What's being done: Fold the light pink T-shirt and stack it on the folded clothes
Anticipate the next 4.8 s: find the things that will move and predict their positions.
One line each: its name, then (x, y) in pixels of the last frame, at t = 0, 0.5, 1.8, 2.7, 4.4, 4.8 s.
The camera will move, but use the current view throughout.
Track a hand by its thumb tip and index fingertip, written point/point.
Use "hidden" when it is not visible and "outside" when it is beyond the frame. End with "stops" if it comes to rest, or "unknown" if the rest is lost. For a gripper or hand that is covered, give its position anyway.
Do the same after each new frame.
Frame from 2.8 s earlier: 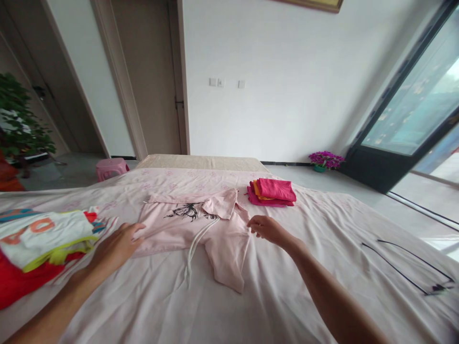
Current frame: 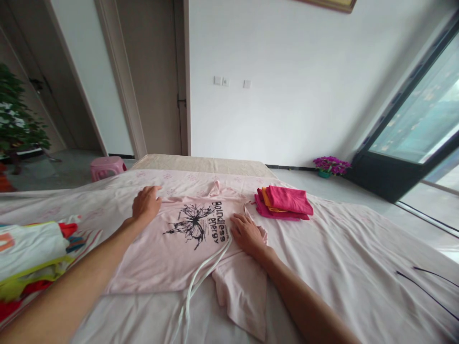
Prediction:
light pink T-shirt: (199, 239) (196, 240) (200, 240) (199, 247) (198, 287) (199, 276)
left hand: (160, 198)/(162, 191) (191, 283)/(185, 277) (189, 284)/(199, 256) (109, 294)/(122, 286) unknown
right hand: (233, 228)/(229, 219) (235, 254)/(227, 251) (237, 263)/(227, 257) (289, 327)/(280, 331) (256, 275)/(243, 261) (236, 239)/(235, 223)

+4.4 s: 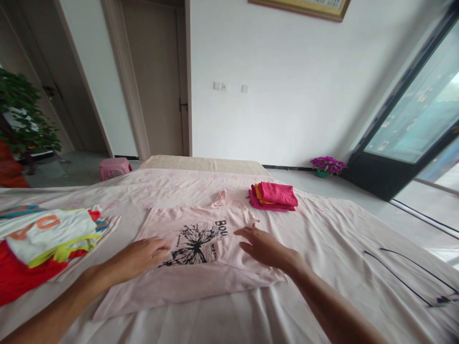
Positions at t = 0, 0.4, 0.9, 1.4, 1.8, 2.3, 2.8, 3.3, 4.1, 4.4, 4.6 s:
light pink T-shirt: (199, 253) (200, 253) (198, 252) (198, 253) (197, 253) (194, 261) (192, 264) (192, 265) (196, 263) (191, 266) (192, 261)
right hand: (243, 245)/(234, 237) (231, 224)/(230, 212) (226, 204)/(221, 196) (224, 221)/(219, 217) (236, 212)/(233, 213) (251, 243)/(243, 243) (254, 243)/(256, 252) (252, 213)/(254, 213) (255, 217)/(257, 214) (255, 219)/(255, 220) (253, 210)/(253, 212)

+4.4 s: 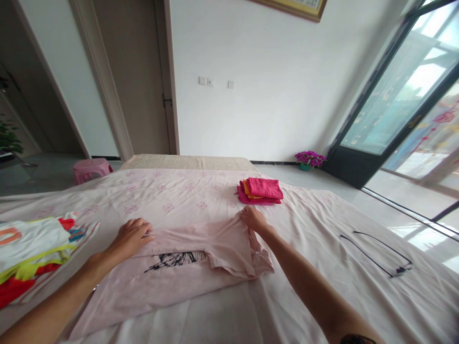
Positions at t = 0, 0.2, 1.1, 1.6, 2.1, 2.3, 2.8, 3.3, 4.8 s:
light pink T-shirt: (181, 266) (181, 261) (179, 241) (178, 242) (179, 242) (179, 241) (177, 241) (176, 242) (181, 245)
left hand: (153, 234)/(150, 233) (149, 224)/(146, 227) (229, 236)/(230, 239) (224, 237)/(227, 240) (221, 233)/(223, 236) (218, 244)/(220, 247) (205, 253)/(211, 250) (199, 243)/(201, 245) (201, 227)/(204, 222)
right hand: (244, 214)/(244, 215) (241, 205)/(242, 207) (242, 210)/(235, 201) (238, 204)/(232, 204) (242, 210)/(235, 209) (243, 210)/(237, 211) (233, 220)/(225, 217) (239, 243)/(229, 246) (234, 217)/(232, 215)

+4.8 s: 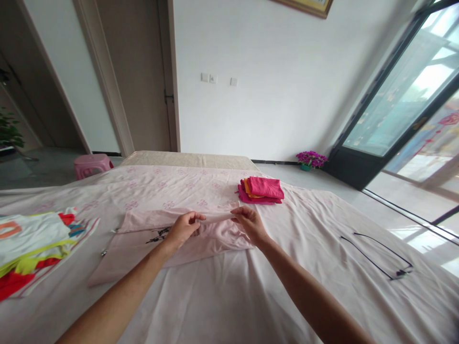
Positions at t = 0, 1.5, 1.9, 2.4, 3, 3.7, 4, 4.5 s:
left hand: (201, 226)/(204, 221) (116, 241)/(124, 240) (142, 232)/(152, 232) (196, 233)/(199, 220) (171, 233)/(172, 218) (126, 233)/(132, 225) (108, 235)/(103, 240) (119, 236)/(113, 239)
right hand: (234, 216)/(233, 214) (219, 239)/(209, 240) (221, 237)/(212, 238) (219, 223)/(221, 213) (245, 212)/(243, 205) (223, 229)/(222, 216) stops

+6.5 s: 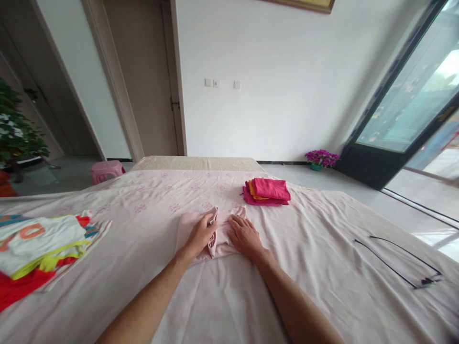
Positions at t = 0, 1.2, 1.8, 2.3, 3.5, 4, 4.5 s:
light pink T-shirt: (212, 233) (210, 238) (194, 238) (210, 236) (219, 233) (217, 236) (220, 240)
right hand: (230, 231)/(227, 219) (224, 240)/(218, 227) (215, 247)/(207, 235) (234, 214)/(215, 217) (239, 234)/(234, 232) (224, 239)/(221, 222) (223, 239)/(222, 224)

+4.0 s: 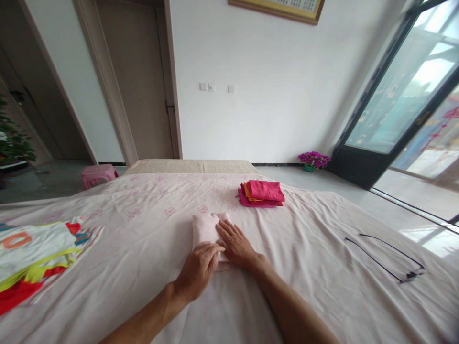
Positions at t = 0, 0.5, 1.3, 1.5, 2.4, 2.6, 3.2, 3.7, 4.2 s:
left hand: (219, 254)/(228, 247) (218, 234)/(216, 223) (213, 234)/(211, 222) (212, 235)/(211, 222) (207, 242)/(210, 226) stops
right hand: (220, 242)/(217, 225) (219, 242)/(218, 227) (222, 236)/(220, 222) (223, 232)/(222, 220) (231, 232)/(230, 220) (232, 231)/(230, 218) (226, 235)/(221, 228) (222, 238)/(219, 233) (224, 238)/(221, 228)

